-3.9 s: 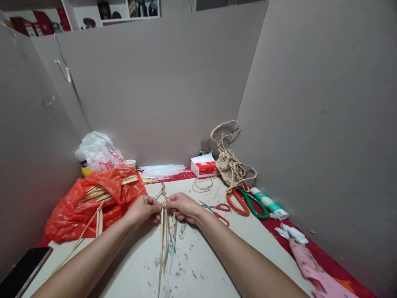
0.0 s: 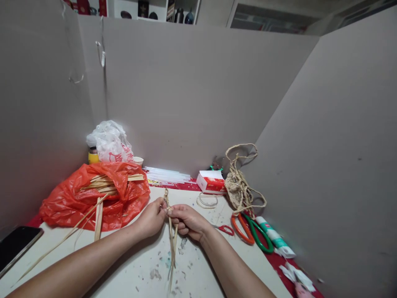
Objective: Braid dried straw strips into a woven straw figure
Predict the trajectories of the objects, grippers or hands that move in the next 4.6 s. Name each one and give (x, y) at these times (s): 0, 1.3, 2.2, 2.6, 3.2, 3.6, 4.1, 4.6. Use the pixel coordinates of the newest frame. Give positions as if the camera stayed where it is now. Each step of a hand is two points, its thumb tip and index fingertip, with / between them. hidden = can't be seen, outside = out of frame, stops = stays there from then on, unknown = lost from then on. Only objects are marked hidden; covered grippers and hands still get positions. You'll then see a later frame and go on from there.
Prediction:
left hand: (167, 210)/(166, 212) (169, 207)/(168, 213) (171, 210)/(169, 214) (171, 211)/(168, 216) (173, 212)/(169, 214) (171, 208)/(167, 210) (171, 213)/(169, 213) (168, 215)/(170, 221)
right hand: (169, 214)/(173, 216) (171, 210)/(174, 216) (173, 217)/(176, 223) (176, 216)/(178, 223) (169, 223)/(167, 230) (172, 202)/(173, 213) (170, 212)/(172, 219) (170, 214)/(169, 220)

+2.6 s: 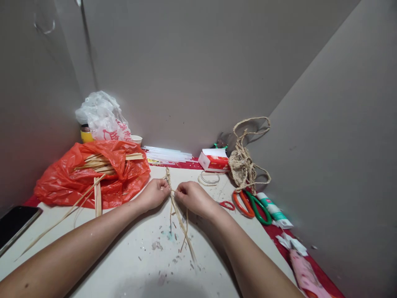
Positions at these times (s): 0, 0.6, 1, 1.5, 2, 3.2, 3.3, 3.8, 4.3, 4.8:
right hand: (177, 193)/(178, 200) (169, 201)/(168, 207) (173, 180)/(174, 191) (171, 190)/(173, 196) (170, 192)/(170, 197) (169, 191)/(171, 196) (170, 192)/(172, 196) (171, 196)/(174, 200) (174, 195)/(176, 202) (168, 203)/(166, 210)

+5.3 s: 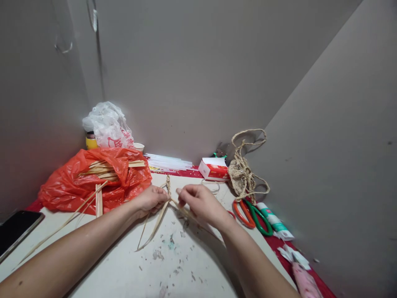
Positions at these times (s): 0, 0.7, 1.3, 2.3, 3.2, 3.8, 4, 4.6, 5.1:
left hand: (173, 198)/(167, 201) (174, 197)/(169, 201) (172, 201)/(172, 204) (168, 198)/(169, 197) (170, 202)/(166, 208) stops
right hand: (174, 198)/(178, 209) (171, 201)/(174, 204) (173, 199)/(178, 205) (171, 202)/(176, 205) (172, 206)/(176, 211) (177, 207)/(180, 215) (173, 210)/(174, 219) (172, 206)/(176, 220) (168, 200)/(175, 211)

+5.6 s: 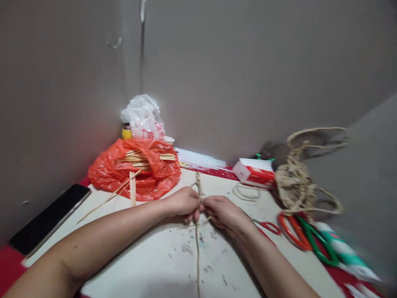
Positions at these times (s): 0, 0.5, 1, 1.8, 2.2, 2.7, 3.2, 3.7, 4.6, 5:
left hand: (203, 207)/(205, 212) (209, 210)/(210, 210) (207, 200)/(206, 206) (204, 202)/(198, 206) (204, 201)/(201, 208) (211, 201)/(203, 207) (209, 202)/(202, 206) (210, 203)/(202, 207) (207, 204)/(203, 211) (201, 207)/(205, 214)
right hand: (204, 202)/(207, 210) (205, 201)/(211, 206) (207, 200)/(211, 205) (208, 208)/(212, 215) (204, 210)/(203, 216) (200, 230)/(206, 243) (208, 204)/(211, 210) (205, 207)/(207, 203) (204, 200)/(210, 214) (204, 204)/(205, 213)

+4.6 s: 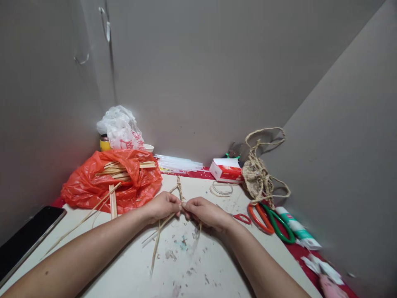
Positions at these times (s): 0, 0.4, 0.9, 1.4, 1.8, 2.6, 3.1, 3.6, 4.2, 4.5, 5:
left hand: (183, 208)/(180, 215) (178, 211)/(182, 218) (183, 222)/(188, 220) (177, 208)/(178, 210) (178, 207)/(176, 214) (182, 208)/(178, 209) (183, 206)/(177, 208) (183, 205)/(178, 205) (183, 204)/(179, 204) (184, 206)/(183, 207) (181, 207)/(182, 210)

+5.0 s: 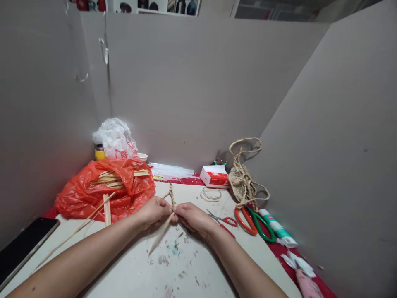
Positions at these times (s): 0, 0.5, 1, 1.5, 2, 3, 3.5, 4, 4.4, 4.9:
long thin straw strip: (78, 229) (78, 229) (88, 207) (155, 228) (148, 241) (149, 230) (155, 255) (191, 261) (195, 253) (207, 247)
left hand: (175, 213)/(176, 216) (150, 183)/(145, 189) (107, 199)/(106, 201) (170, 214)/(166, 217) (176, 220)/(171, 214) (171, 215)/(171, 217) (172, 216)/(172, 215) (172, 221)/(174, 220) (171, 210)/(172, 209) (174, 213)/(171, 218)
right hand: (173, 207)/(176, 220) (175, 209)/(180, 218) (175, 210)/(180, 218) (175, 207)/(181, 216) (174, 208)/(181, 218) (172, 213)/(181, 220) (173, 213)/(175, 218) (173, 215)/(180, 219) (175, 212)/(182, 216) (179, 219)/(185, 221)

